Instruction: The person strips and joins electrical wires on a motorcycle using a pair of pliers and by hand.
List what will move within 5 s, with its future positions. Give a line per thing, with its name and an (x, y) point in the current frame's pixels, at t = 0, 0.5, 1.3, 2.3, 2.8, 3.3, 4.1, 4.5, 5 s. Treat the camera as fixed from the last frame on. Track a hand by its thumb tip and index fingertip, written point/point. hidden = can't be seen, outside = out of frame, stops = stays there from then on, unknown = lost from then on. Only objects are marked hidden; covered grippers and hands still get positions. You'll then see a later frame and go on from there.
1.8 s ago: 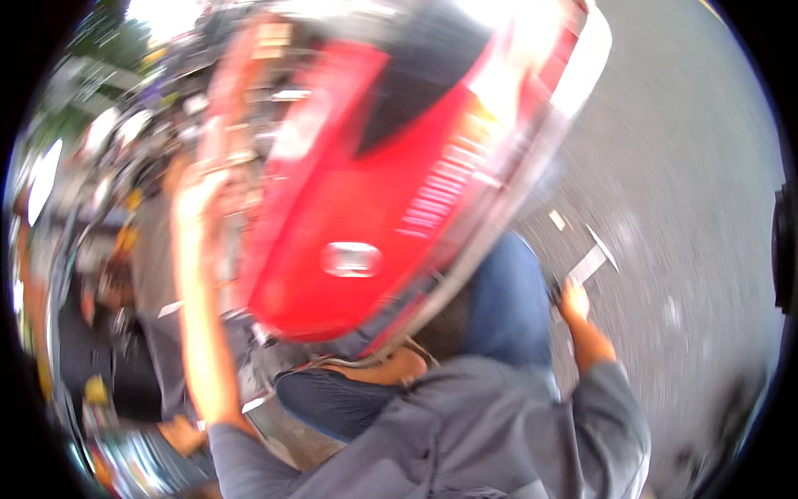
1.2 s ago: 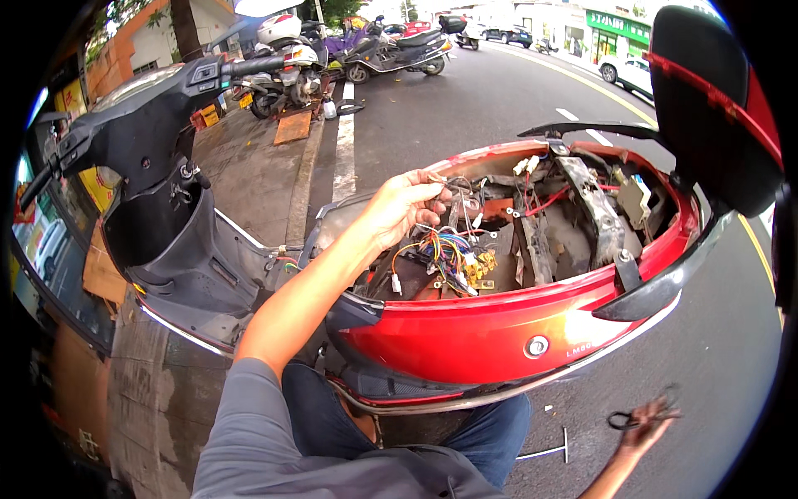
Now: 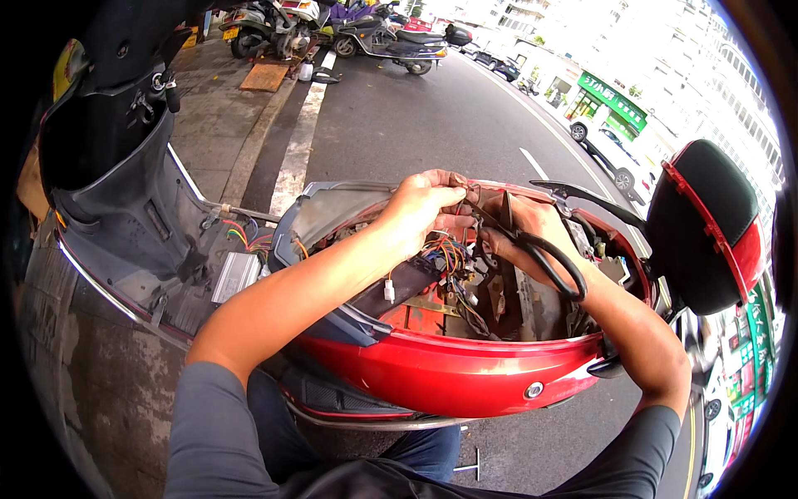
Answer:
black-handled scissors: (521, 240) (523, 244) (522, 239) (532, 243) (522, 241) (540, 230) (539, 237) (526, 243) (554, 220)
multicolored wire bundle with black controller box: (436, 259) (442, 262) (444, 262) (445, 259) (446, 260) (450, 265) (446, 263) (445, 267) (448, 270)
left hand: (462, 188)/(465, 187) (469, 191)/(471, 189) (476, 192)/(477, 196) (473, 185)/(470, 180) (465, 162)/(466, 181) (491, 195)/(485, 192) (487, 189)/(482, 184) (480, 193)/(479, 193) (479, 196)/(480, 195)
right hand: (491, 237)/(497, 215) (496, 227)/(507, 212) (500, 221)/(510, 209) (501, 218)/(518, 213) (497, 218)/(506, 207) (508, 209)/(521, 205) (508, 211)/(525, 208) (506, 218)/(521, 214) (508, 212)/(525, 202)

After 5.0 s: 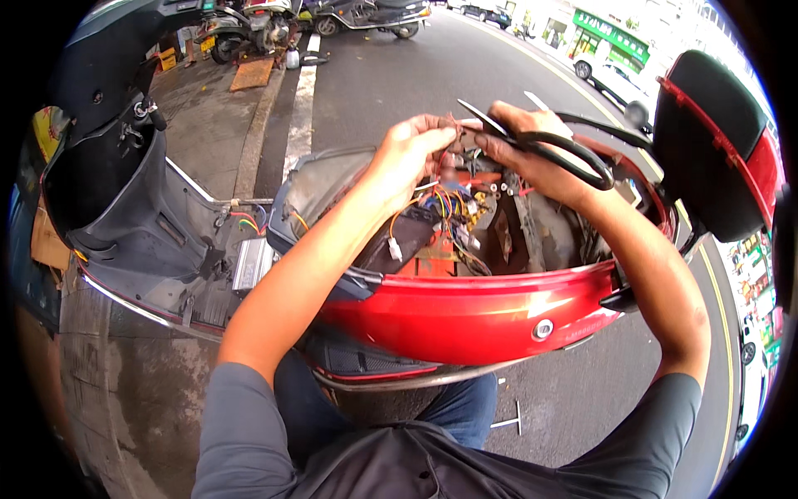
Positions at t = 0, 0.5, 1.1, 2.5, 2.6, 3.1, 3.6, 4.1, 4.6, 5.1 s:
black-handled scissors: (534, 142) (543, 130) (519, 144) (478, 149) (479, 149) (488, 146) (485, 157) stops
multicolored wire bundle with black controller box: (434, 212) (430, 203) (424, 202) (433, 204) (432, 205) (433, 203) (424, 212) stops
left hand: (452, 132)/(454, 132) (441, 133)/(441, 124) (437, 134)/(437, 124) (434, 148)/(432, 142) (434, 147)/(434, 143) (436, 147)/(438, 147) (435, 156)/(436, 145) (424, 157)/(430, 154) (431, 159)/(430, 156) (426, 148)/(427, 147)
right hand: (480, 141)/(499, 129) (497, 117)/(509, 120) (480, 142)/(475, 137) (452, 145)/(442, 140) (452, 147)/(441, 143) (459, 147)/(450, 146) (457, 157)/(446, 147) (454, 162)/(450, 160) (457, 161)/(454, 160) (458, 161)/(451, 148)

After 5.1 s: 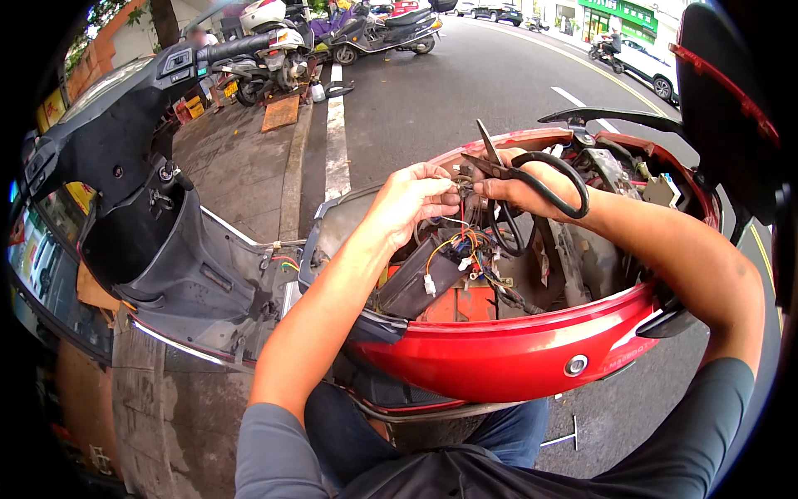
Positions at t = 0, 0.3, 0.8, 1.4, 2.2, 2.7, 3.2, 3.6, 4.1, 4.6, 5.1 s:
black-handled scissors: (514, 178) (514, 183) (508, 188) (565, 166) hidden (594, 462) (529, 478) stops
multicolored wire bundle with black controller box: (449, 249) (448, 250) (450, 251) (462, 254) (468, 258) (483, 257) (420, 244) (416, 248) (455, 331) (410, 377) (446, 394)
left hand: (446, 179)/(447, 177) (446, 182)/(445, 177) (445, 194)/(445, 197) (437, 192)/(438, 192) (459, 249)/(452, 217) (465, 265)/(477, 231) (404, 260)/(401, 234) (392, 263)/(378, 252) (428, 382)/(431, 357) (413, 411)/(398, 396) (470, 408)/(453, 366)
right hand: (479, 188)/(472, 174) (476, 198)/(474, 193) (476, 199)/(477, 195) (519, 179)/(509, 168) unknown

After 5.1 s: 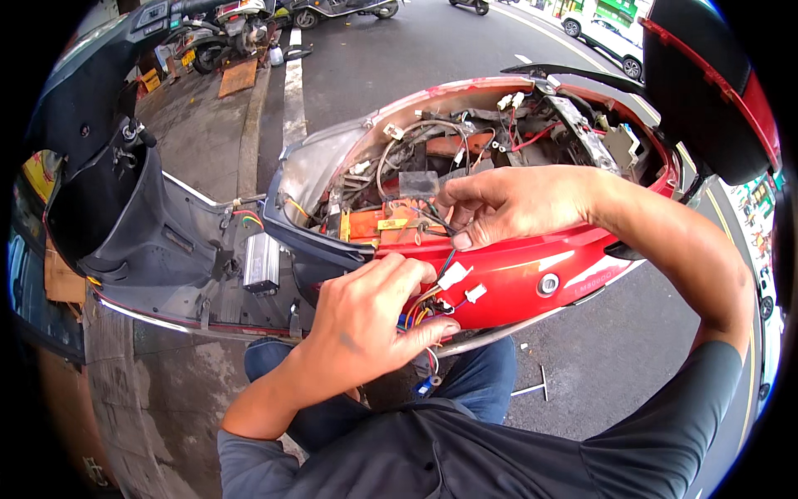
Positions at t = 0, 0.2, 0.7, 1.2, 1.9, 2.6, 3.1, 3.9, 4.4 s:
multicolored wire bundle with black controller box: (421, 318) (427, 313) (413, 329) (414, 346) (410, 343) (420, 345) (408, 349) (396, 348) (401, 339)
left hand: (447, 332)/(427, 286) (451, 302)/(430, 278) (357, 278)/(374, 257) (421, 319)/(406, 286) (398, 291)/(394, 284) (414, 303)/(412, 282) (433, 302)/(424, 284) (404, 312)/(409, 298) (405, 283)/(404, 277)
right hand: (460, 245)/(450, 219) (467, 240)/(451, 213) (459, 295)/(440, 278) (475, 323)/(450, 307) (484, 348)/(480, 334) (463, 326)/(461, 299) (435, 339)/(444, 321) (449, 377)/(451, 368) (494, 405)/(494, 406)

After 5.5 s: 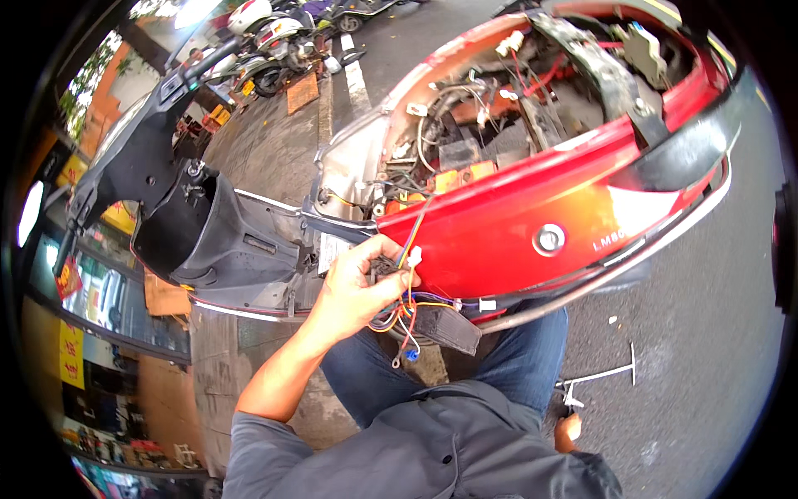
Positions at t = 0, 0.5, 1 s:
black-handled scissors: (567, 405) (566, 390) (490, 459)
left hand: (414, 274)/(411, 263) (406, 250)/(415, 252) (406, 273)/(412, 260)
right hand: (562, 420)/(570, 420) (567, 401)/(582, 402) (603, 407)/(600, 402)

